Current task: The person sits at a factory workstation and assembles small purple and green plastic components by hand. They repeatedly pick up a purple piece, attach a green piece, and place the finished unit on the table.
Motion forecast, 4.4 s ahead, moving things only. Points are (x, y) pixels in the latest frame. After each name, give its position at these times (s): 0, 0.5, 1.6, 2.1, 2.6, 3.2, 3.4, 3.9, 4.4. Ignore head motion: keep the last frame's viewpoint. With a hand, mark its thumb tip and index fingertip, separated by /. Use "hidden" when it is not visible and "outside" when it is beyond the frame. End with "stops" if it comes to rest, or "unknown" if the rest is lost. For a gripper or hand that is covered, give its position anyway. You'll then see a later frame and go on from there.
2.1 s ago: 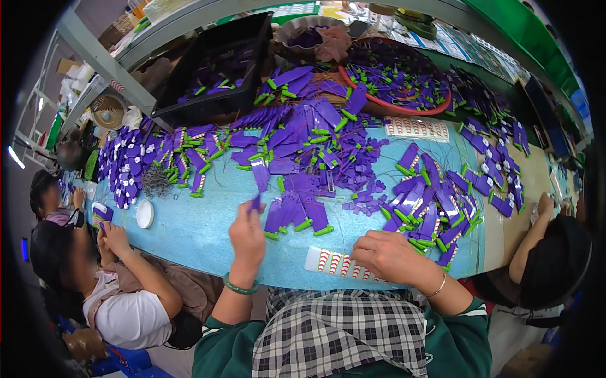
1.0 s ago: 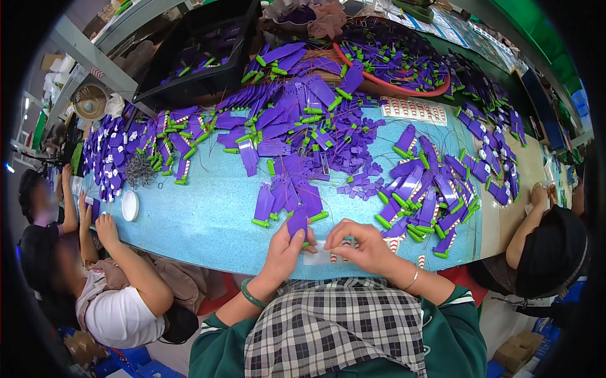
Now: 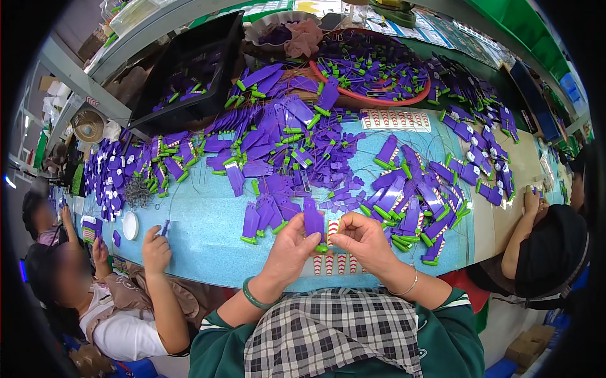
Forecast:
purple plastic wing with green tip: (314, 225) (314, 226) (320, 242) (328, 243) (335, 254) (338, 249) (357, 223) (357, 208) (343, 214)
red and white striped sticker: (332, 232) (328, 231) (328, 243) (340, 248) (344, 253) (347, 245) (354, 234) (369, 206) (356, 209)
left hand: (317, 229)/(323, 215) (315, 234)/(321, 214) (317, 235)/(335, 245) (331, 253)/(331, 246) (324, 261)/(328, 264) (330, 253)/(332, 250) (347, 228)/(345, 222) (326, 202)/(328, 193) (320, 223)/(319, 209)
right hand: (331, 238)/(335, 234) (326, 236)/(332, 233) (319, 253)/(322, 224) (344, 225)/(326, 220) (330, 234)/(335, 240) (355, 251)/(356, 250) (361, 234)/(364, 222) (361, 220)/(356, 202) (351, 226)/(347, 209)

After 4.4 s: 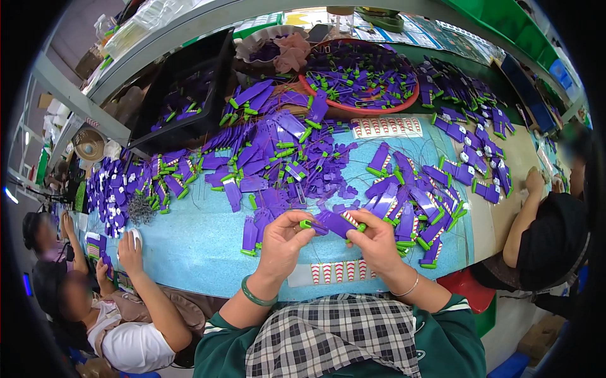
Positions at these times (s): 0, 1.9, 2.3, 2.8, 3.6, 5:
purple plastic wing with green tip: (337, 223) (314, 260) (237, 228) (325, 243) (329, 252) hidden
purple plastic wing with green tip: (250, 235) (250, 235) (250, 235) (250, 235) (250, 235) (299, 261)
red and white striped sticker: (349, 218) hidden (249, 227) hidden hidden hidden
small purple plastic clip: hidden hidden (338, 207) (333, 238) (333, 247) hidden
left hand: (314, 233)/(313, 220) (321, 265)/(318, 259) (239, 223)/(245, 218) (327, 248)/(328, 246) (339, 255)/(339, 257) (311, 266)/(313, 263)
right hand: (345, 235)/(341, 218) (331, 258)/(336, 251) (341, 208)/(343, 202) (338, 240)/(338, 236) (333, 247)/(340, 245) (324, 259)/(323, 254)

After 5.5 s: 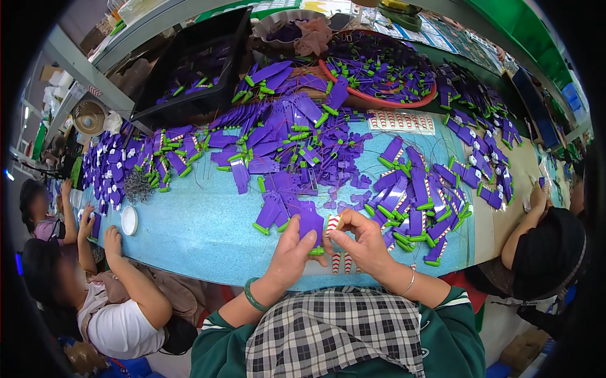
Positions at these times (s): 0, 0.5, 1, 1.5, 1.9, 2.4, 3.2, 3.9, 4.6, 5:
purple plastic wing with green tip: (312, 230) (316, 226) (318, 232) (322, 240) (328, 257) (329, 249) (354, 245) (357, 213) (329, 244) (316, 241)
red and white striped sticker: (332, 225) (329, 232) (333, 235) (330, 241) (331, 254) (341, 253) (360, 230) (374, 212) (341, 241) (317, 232)
left hand: (316, 233)/(320, 220) (318, 238)/(324, 216) (329, 246)/(332, 229) (317, 234)/(334, 246) (332, 242)/(339, 254) (320, 252)/(323, 259) (336, 244)/(341, 238) (324, 208)/(326, 196) (338, 251)/(337, 243) (316, 251)/(313, 244)
right hand: (329, 238)/(331, 234) (328, 241)/(335, 236) (331, 240)/(341, 239) (322, 251)/(327, 224) (337, 235)/(323, 230) (333, 231)/(340, 241) (354, 240)/(353, 231) (363, 227)/(362, 203) (346, 264)/(334, 238) (348, 229)/(354, 223)

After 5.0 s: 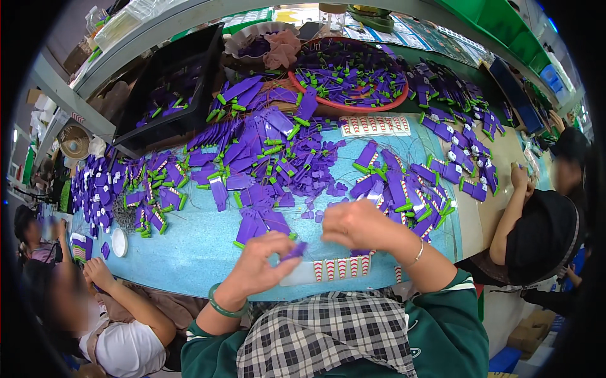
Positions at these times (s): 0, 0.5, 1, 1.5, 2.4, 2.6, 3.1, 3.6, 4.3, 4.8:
purple plastic wing with green tip: (294, 251) (253, 230) (317, 250) (319, 255) hidden hidden hidden hidden hidden hidden
purple plastic wing with green tip: (247, 230) (247, 230) (247, 230) (247, 230) (274, 248) (296, 252) (291, 248) (299, 239) (303, 242) (309, 253)
red and white striped sticker: (293, 243) (263, 233) hidden hidden hidden hidden hidden hidden hidden hidden
red and white striped sticker: (318, 271) (318, 271) (318, 271) (318, 271) (318, 271) (317, 271) (310, 247) (312, 243) (316, 246) (314, 254)
small purple plastic clip: hidden (329, 204) (322, 243) (321, 250) hidden hidden hidden hidden hidden hidden
left hand: (297, 261)/(293, 254) (256, 225)/(263, 222) (326, 255)/(321, 251) (329, 256)/(328, 258) (279, 246)/(279, 235) (300, 255)/(301, 244) (308, 253)/(308, 253) (303, 248)/(306, 225) (314, 255)/(315, 237) (306, 246)/(321, 258)
right hand: (328, 237)/(332, 231) (332, 211)/(334, 208) (323, 245)/(331, 240) (322, 247)/(330, 245) (322, 266)/(321, 260) (321, 266)/(320, 261) (320, 245)/(320, 235) (313, 248)/(317, 244) (315, 249)/(325, 247) (307, 264)/(307, 240)

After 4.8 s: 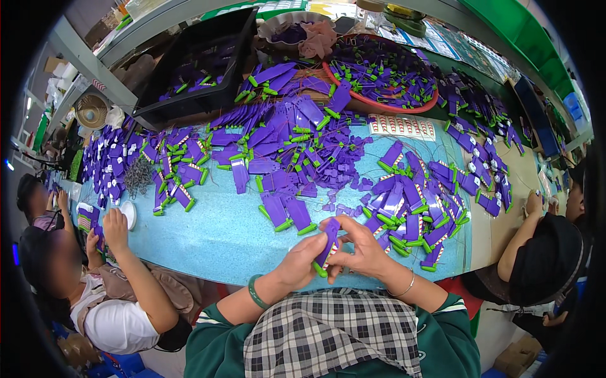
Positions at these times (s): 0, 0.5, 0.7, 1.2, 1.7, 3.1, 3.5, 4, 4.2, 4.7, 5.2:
purple plastic wing with green tip: (327, 246) (331, 244) (324, 247) (340, 264) (352, 243) (370, 224) (352, 234) (329, 248) (326, 251) (244, 211) (319, 226)
red and white striped sticker: (334, 247) (335, 248) (336, 249) (350, 263) hidden (382, 221) (360, 235) (337, 246) (336, 251) (257, 212) hidden
small purple plastic clip: hidden hidden hidden hidden hidden hidden hidden hidden hidden (353, 212) (347, 226)
left hand: (325, 238)/(338, 252) (333, 248)/(334, 245) (320, 247)/(322, 251) (327, 263)/(332, 265) (343, 242)/(344, 238) (337, 232)/(339, 228) (328, 235)/(328, 222) (338, 258)/(338, 250) (331, 260)/(330, 254) (251, 207)/(254, 201) (325, 228)/(329, 226)
right hand: (324, 256)/(326, 232) (347, 231)/(331, 221) (339, 233)/(334, 232) (331, 240)/(337, 253) (356, 239)/(356, 233) (374, 236)/(375, 213) (356, 245)/(354, 227) (344, 266)/(335, 238) (344, 258)/(338, 240) (364, 211)/(363, 209) (354, 227)/(349, 219)

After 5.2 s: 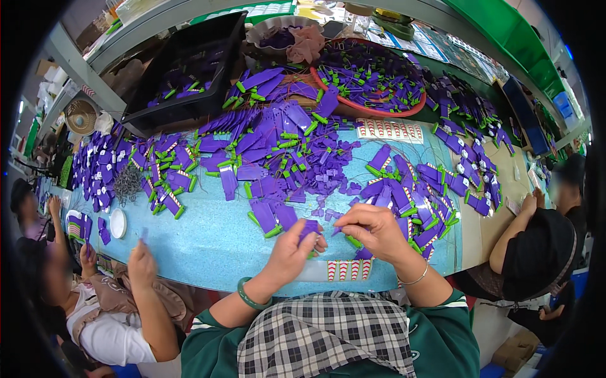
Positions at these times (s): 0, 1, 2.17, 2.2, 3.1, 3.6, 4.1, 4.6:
purple plastic wing with green tip: (309, 232) (383, 224) (395, 156) stops
purple plastic wing with green tip: (286, 217) (292, 222) (302, 248) (299, 244) (303, 231) (307, 236) (310, 246) (318, 242)
red and white striped sticker: (331, 270) (331, 270) (321, 253) (317, 249) (317, 238) (322, 242) (318, 249) hidden
small purple plastic clip: (336, 231) (392, 203) hidden hidden hidden hidden hidden hidden
left hand: (314, 233)/(318, 231) (310, 232)/(295, 211) (314, 256)/(314, 254) (313, 252)/(313, 252) (306, 245)/(311, 222) (320, 251)/(320, 233) (308, 242)/(321, 250) (315, 252)/(315, 249)
right hand: (343, 231)/(338, 224) (387, 202)/(391, 198) (326, 251)/(328, 241) (325, 248)/(328, 238) (316, 245)/(322, 241) (320, 245)/(329, 245) (310, 256)/(317, 233) (333, 233)/(315, 224)

